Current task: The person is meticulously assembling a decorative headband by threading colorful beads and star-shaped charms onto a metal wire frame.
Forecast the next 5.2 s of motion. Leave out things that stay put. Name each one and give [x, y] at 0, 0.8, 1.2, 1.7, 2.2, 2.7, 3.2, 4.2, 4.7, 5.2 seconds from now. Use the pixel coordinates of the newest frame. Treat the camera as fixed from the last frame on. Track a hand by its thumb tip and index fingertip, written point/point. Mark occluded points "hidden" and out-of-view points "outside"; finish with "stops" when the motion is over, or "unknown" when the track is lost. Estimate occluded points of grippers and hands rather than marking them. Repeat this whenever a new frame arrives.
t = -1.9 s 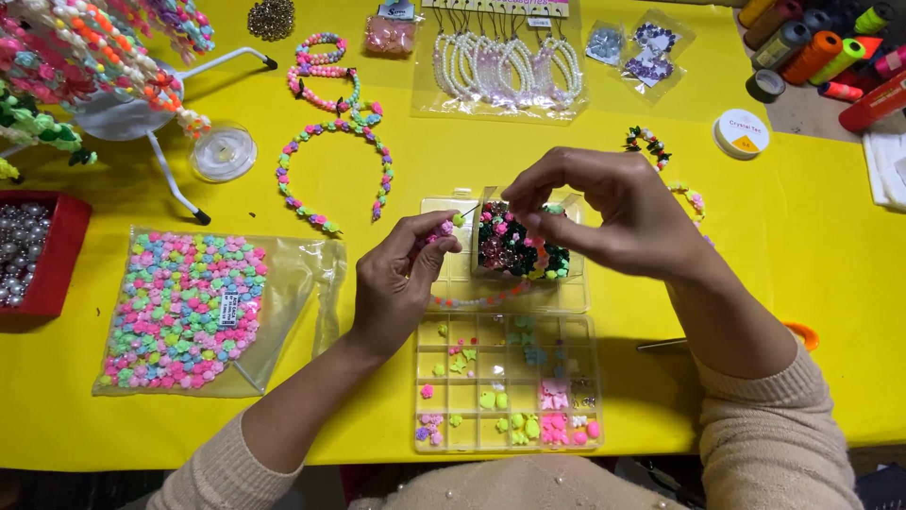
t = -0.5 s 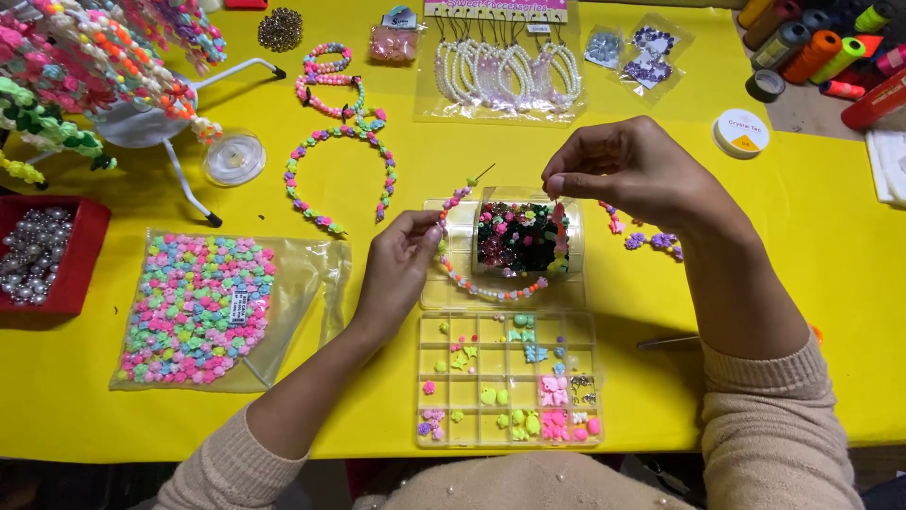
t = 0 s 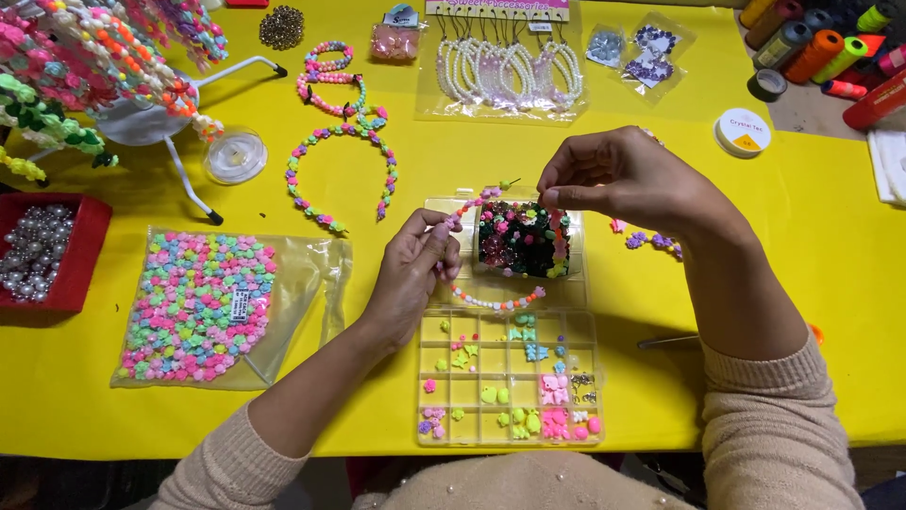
beaded wire headband with orange and white middle: [498, 305] [482, 275] [494, 271] [513, 271] [510, 265] [509, 264] [503, 240] [493, 233] [474, 231] [464, 227]
left hand: [442, 226]/[450, 228] [403, 203]/[406, 203] [405, 212]/[426, 205] [444, 225]/[466, 213] [437, 225]/[455, 221] [441, 228]/[453, 223] [445, 229]/[455, 230] [424, 221]/[434, 219] [394, 217]/[411, 203] [390, 216]/[400, 204]
right hand: [546, 206]/[539, 196] [533, 175]/[514, 163] [541, 166]/[531, 160] [569, 152]/[568, 153] [563, 147]/[568, 155] [571, 144]/[575, 155] [586, 138]/[582, 140] [559, 147]/[565, 121] [522, 180]/[519, 172] [514, 190]/[513, 175]

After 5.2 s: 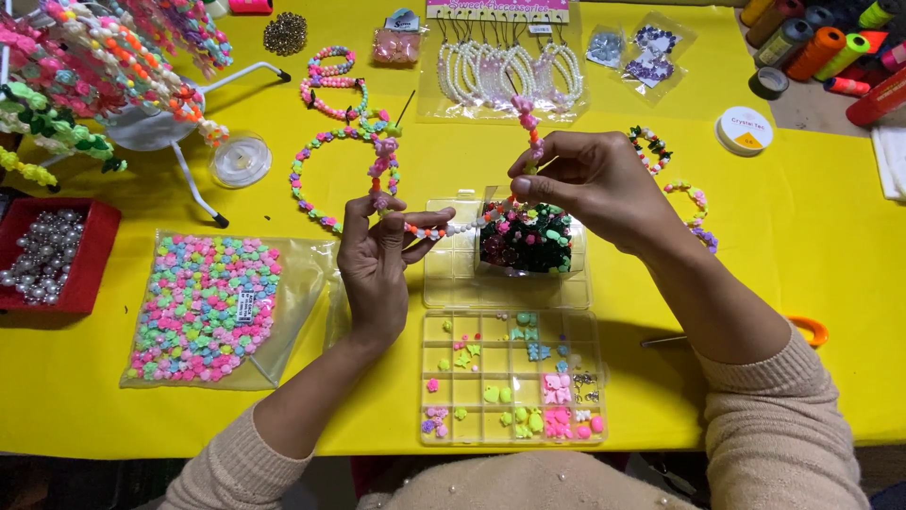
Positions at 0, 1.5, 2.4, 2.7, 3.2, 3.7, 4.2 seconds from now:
beaded wire headband with orange and white middle: [464, 227] [489, 238] [476, 216] [476, 213] [479, 208] [481, 209] [481, 222]
left hand: [391, 217]/[401, 205] [431, 217]/[453, 228] [421, 217]/[435, 217] [427, 217]/[443, 209] [435, 216]/[449, 203] [438, 219]/[449, 201] [445, 219]/[442, 186]
right hand: [514, 190]/[513, 175] [537, 164]/[530, 154] [514, 172]/[511, 162] [514, 171]/[511, 161] [517, 169]/[512, 161] [526, 168]/[518, 167] [525, 169]/[515, 158]

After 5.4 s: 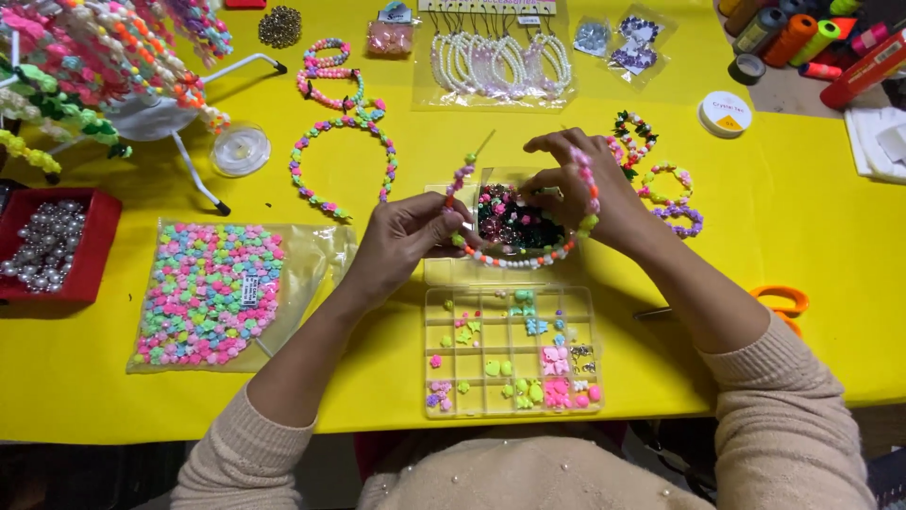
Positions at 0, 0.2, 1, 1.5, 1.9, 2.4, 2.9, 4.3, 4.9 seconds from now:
beaded wire headband with orange and white middle: [518, 264] [525, 271] [523, 285] [522, 284] [521, 285] [521, 283] [520, 284] [524, 276] [515, 263]
lime green bead: hidden hidden [581, 168] [576, 166] [575, 169] [575, 169] [575, 169] [584, 182] [553, 140]
left hand: [463, 214]/[475, 216] [472, 224]/[483, 227] [480, 239]/[493, 238] [480, 240]/[492, 240] [480, 240]/[493, 238] [480, 240]/[493, 237] [479, 240]/[493, 238] [478, 234]/[491, 237] [464, 214]/[478, 214]
right hand: [536, 202]/[534, 199] [530, 192]/[533, 191] [591, 169]/[578, 161] [590, 166]/[576, 155] [589, 168]/[574, 158] [589, 166]/[577, 156] [590, 166]/[577, 157] [590, 190]/[572, 170] [579, 201]/[562, 192]

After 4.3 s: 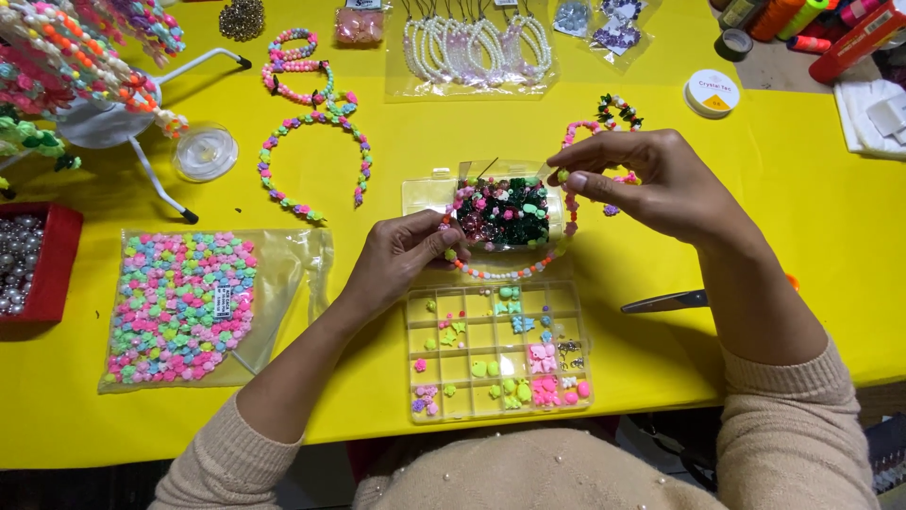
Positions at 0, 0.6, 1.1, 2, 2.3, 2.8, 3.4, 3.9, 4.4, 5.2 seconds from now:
beaded wire headband with orange and white middle: [504, 276] [494, 263] [490, 260] [485, 236] [480, 222] [486, 218] [488, 214] [487, 215] [489, 214] [487, 222]
lime green bead: [562, 176] [528, 131] [528, 126] [505, 103] [467, 101] [486, 115] [516, 151] [540, 180] [536, 179] [508, 129]
left hand: [455, 234]/[469, 235] [438, 214]/[453, 213] [441, 219]/[453, 220] [421, 204]/[434, 214] [415, 208]/[429, 212] [419, 218]/[433, 221] [431, 227]/[443, 229] [432, 227]/[446, 224] [436, 222]/[445, 210] [426, 213]/[432, 194]
right hand: [568, 184]/[549, 163] [558, 195]/[541, 185] [562, 188]/[548, 175] [535, 200]/[531, 190] [529, 199]/[526, 191] [517, 203]/[518, 193] [523, 201]/[521, 188] [526, 201]/[522, 193] [532, 200]/[530, 196] [529, 189]/[542, 113]

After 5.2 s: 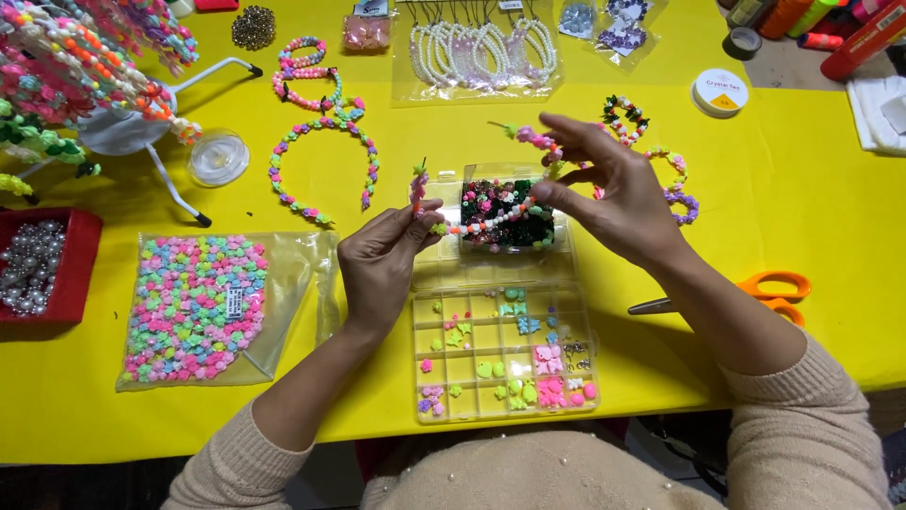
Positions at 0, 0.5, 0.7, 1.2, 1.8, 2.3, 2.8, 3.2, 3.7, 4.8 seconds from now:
beaded wire headband with orange and white middle: [490, 224] [489, 238] [489, 246] [502, 269] stops
lime green bead: [510, 132] [517, 111] [513, 114] [530, 162] [547, 211] [550, 206] [546, 198] [550, 201] hidden hidden
left hand: [430, 215]/[435, 197] [430, 209]/[434, 185] [422, 208]/[422, 180] [450, 243]/[459, 228] [448, 255]/[460, 241] [445, 255]/[458, 239] [447, 253]/[456, 236] [446, 254]/[458, 237] [453, 265]/[460, 237] [456, 268]/[466, 247]
right hand: [531, 191]/[544, 115] [550, 170]/[533, 162] [548, 179]/[531, 167] [562, 228]/[551, 217] [559, 251]/[555, 234] [542, 194]/[531, 199] [521, 220]/[511, 219] [522, 196]/[512, 196] [540, 174]/[535, 160] [518, 221]/[507, 207]

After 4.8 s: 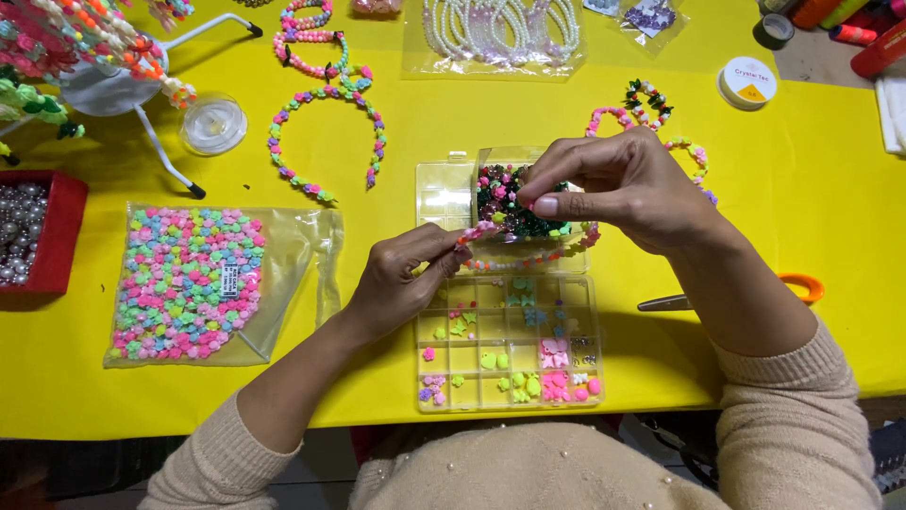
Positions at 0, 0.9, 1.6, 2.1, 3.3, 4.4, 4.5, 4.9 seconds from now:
small pink bead: hidden hidden [536, 168] [582, 152] [571, 175] hidden hidden hidden
left hand: [466, 257]/[477, 236] [460, 248]/[467, 219] [453, 241]/[468, 224] [458, 247]/[464, 222] [450, 245]/[466, 225] [449, 229]/[460, 214] stops
right hand: [539, 212]/[527, 196] [521, 187]/[507, 180] [534, 168]/[529, 161] [589, 161]/[579, 147] [585, 175]/[564, 166] [594, 192]/[590, 187] [593, 192]/[590, 186] [566, 190]/[553, 193]

